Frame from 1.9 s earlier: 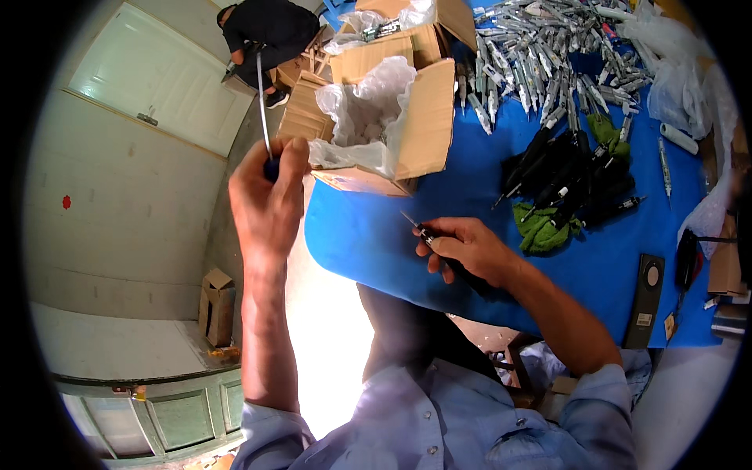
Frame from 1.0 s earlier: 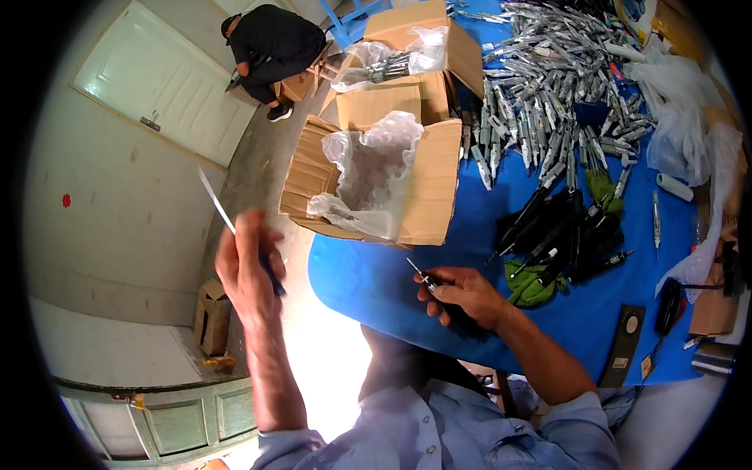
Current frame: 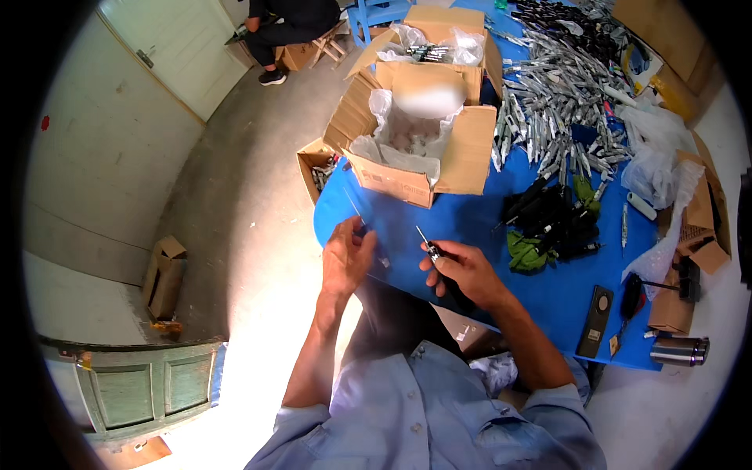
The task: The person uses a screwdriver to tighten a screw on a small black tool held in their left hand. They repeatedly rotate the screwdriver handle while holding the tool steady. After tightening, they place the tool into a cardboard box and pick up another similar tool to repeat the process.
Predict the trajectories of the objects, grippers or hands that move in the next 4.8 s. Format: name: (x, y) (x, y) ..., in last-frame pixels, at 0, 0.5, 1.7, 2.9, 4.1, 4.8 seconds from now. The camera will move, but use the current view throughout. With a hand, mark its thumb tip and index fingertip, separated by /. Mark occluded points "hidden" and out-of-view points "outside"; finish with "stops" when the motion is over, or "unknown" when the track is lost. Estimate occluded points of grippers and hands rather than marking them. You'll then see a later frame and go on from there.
black tool with plastic housing: (447, 273) (428, 302) (386, 309) (385, 305) (385, 306) (398, 295)
small motor mechanism with metal shaft: (432, 250) (412, 273) (373, 298) (372, 296) (378, 304) (385, 279)
left hand: (371, 235)/(358, 220) (378, 243)/(380, 240) (348, 255)/(362, 275) (351, 257)/(367, 276) (361, 262)/(378, 279) (383, 302)/(384, 301)
right hand: (436, 261)/(423, 250) (417, 283)/(403, 269) (386, 321)/(374, 320) (379, 317)/(368, 303) (383, 314)/(378, 296) (389, 302)/(392, 281)

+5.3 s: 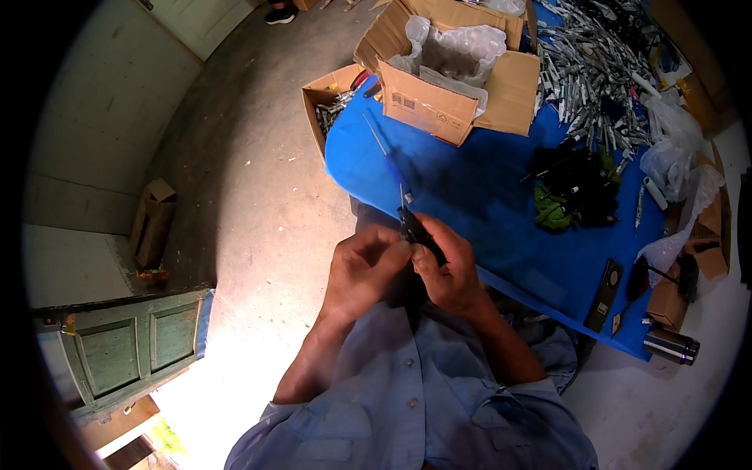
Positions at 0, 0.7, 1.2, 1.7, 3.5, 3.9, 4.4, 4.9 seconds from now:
black tool with plastic housing: (419, 236) (417, 235) (416, 233) (411, 236) (404, 243) (385, 243) (379, 246) (376, 243)
small motor mechanism with metal shaft: (407, 221) (411, 217) (410, 219) (409, 225) (395, 225) (389, 238) stops
left hand: (404, 245)/(404, 247) (408, 236)/(410, 237) (407, 242)/(408, 239) (411, 244)/(408, 244) (398, 261)/(392, 244) (394, 249)/(391, 233) (387, 257)/(388, 242) (386, 256)/(387, 248)
right hand: (415, 247)/(409, 222) (422, 245)/(407, 221) (423, 243)/(413, 216) (418, 239)/(403, 218) (413, 236)/(405, 228) (403, 244)/(401, 236) (400, 255)/(397, 248) (397, 249)/(400, 245)

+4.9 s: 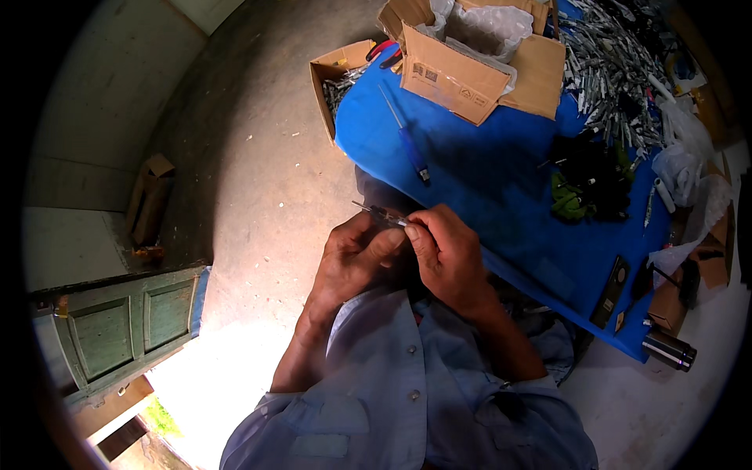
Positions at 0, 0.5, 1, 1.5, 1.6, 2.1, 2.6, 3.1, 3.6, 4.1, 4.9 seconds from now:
black tool with plastic housing: (389, 221) (389, 224) (372, 217) (369, 217) (370, 218) (375, 219) (391, 222) (423, 212) (471, 203) (591, 250) hidden
small motor mechanism with metal shaft: (398, 220) (397, 229) (402, 235) (432, 223) (435, 222) (441, 221) (469, 205) (536, 197) (480, 236) (587, 239) (659, 248)
left hand: (400, 235)/(400, 227) (400, 238)/(401, 232) (378, 228)/(386, 214) (367, 227)/(383, 210) (369, 228)/(383, 209) (373, 227)/(389, 209) (385, 228)/(397, 215) (421, 214)/(429, 207) (469, 184)/(472, 182) (474, 189)/(476, 190) (471, 193)/(472, 193)
right hand: (412, 228)/(414, 224) (409, 238)/(410, 240) (411, 249)/(410, 252) (440, 240)/(437, 240) (442, 238)/(439, 239) (447, 239)/(443, 236) (474, 225)/(469, 217) (540, 218)/(535, 207) (495, 244)/(483, 236) (593, 245)/(584, 234) (659, 257)/(656, 252)

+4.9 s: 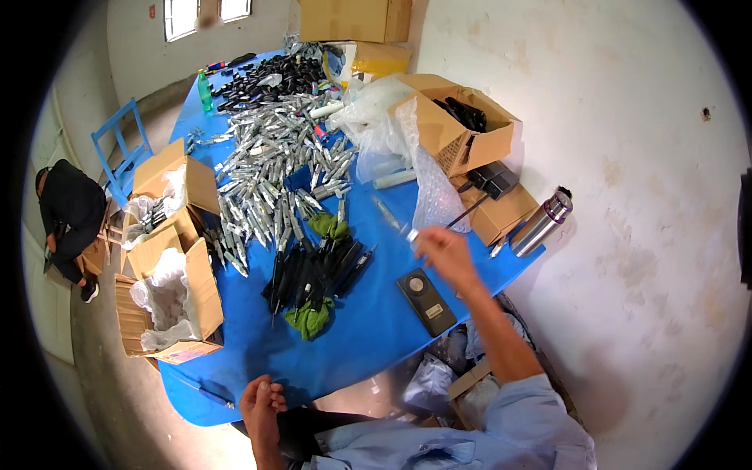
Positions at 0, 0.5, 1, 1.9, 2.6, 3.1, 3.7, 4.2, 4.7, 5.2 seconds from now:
small motor mechanism with metal shaft: (411, 235) (311, 371) (282, 362) (205, 223) (159, 215) (160, 217) (155, 218) hidden hidden hidden
left hand: (262, 382)/(267, 378) (281, 388)/(280, 379) (280, 387)/(286, 385) (177, 395)/(170, 393) (191, 397)/(183, 393) (191, 398)/(184, 394) (192, 398)/(184, 394) (187, 393)/(180, 390) (183, 389)/(179, 387) (182, 387)/(178, 386)
right hand: (418, 241)/(413, 239) (315, 372)/(314, 368) (285, 372)/(281, 365) (209, 228)/(206, 222) (163, 217)/(164, 216) (165, 217)/(167, 218) (164, 214)/(164, 215) (168, 204)/(171, 205) (317, 292)/(316, 286) (304, 281)/(291, 275)

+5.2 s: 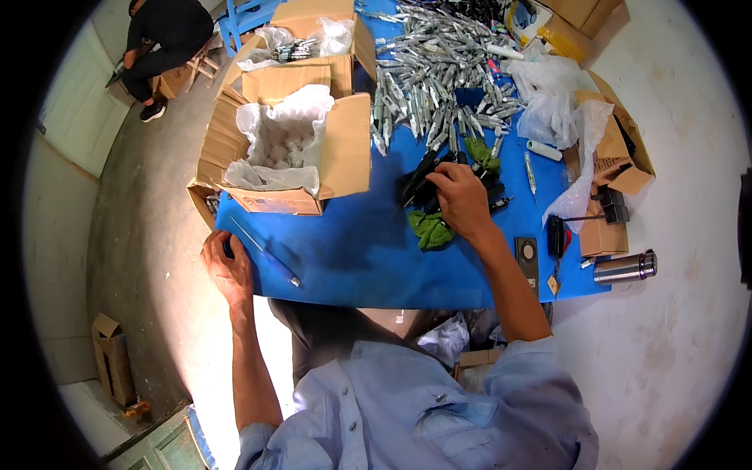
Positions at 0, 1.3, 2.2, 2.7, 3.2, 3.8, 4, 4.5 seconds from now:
black tool with plastic housing: hidden (372, 284) (329, 314) (327, 327) (335, 296) (483, 231) (618, 205) (666, 170)
black plastic cover with ring end: hidden (356, 259) (307, 303) (233, 292) (298, 316) (457, 231) (602, 175) (660, 147)
left hand: (232, 240)/(228, 236) (346, 301)/(321, 270) (311, 307)/(301, 291) (236, 287)/(241, 284) (271, 302)/(299, 311) (315, 297)/(328, 298) (312, 302)/(319, 302) (322, 304)/(324, 308)
right hand: (440, 191)/(432, 179) (373, 265)/(352, 258) (332, 318)/(314, 297) (333, 335)/(316, 312) (316, 313)/(318, 295) (465, 236)/(463, 231) (605, 194)/(599, 197) (666, 158)/(662, 169)

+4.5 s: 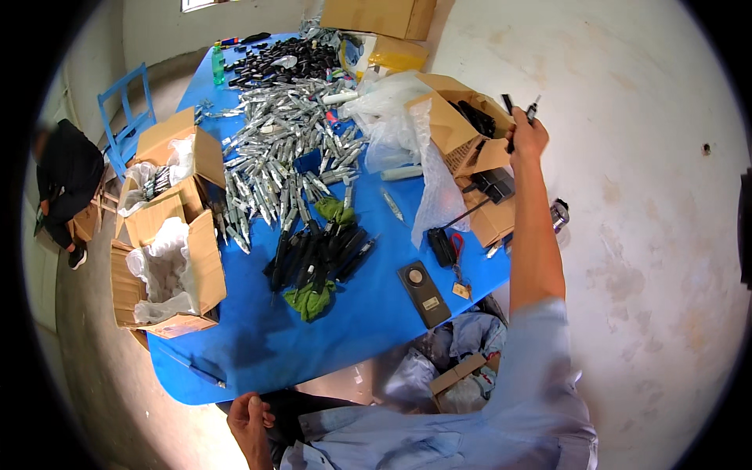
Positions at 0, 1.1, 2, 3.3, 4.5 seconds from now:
blue-handled screwdriver: (192, 367) (192, 367) (257, 412) stops
black tool with plastic housing: (525, 122) (250, 357) (248, 352) (252, 358) (251, 360)
left hand: (254, 395)/(260, 397) (211, 370)/(193, 376) (270, 424)/(265, 419) (271, 436)/(254, 419) (270, 435)/(252, 419)
right hand: (520, 112)/(521, 124) (235, 342)/(227, 353) (232, 338)/(219, 354) (234, 350)/(223, 359) (233, 353)/(222, 359)

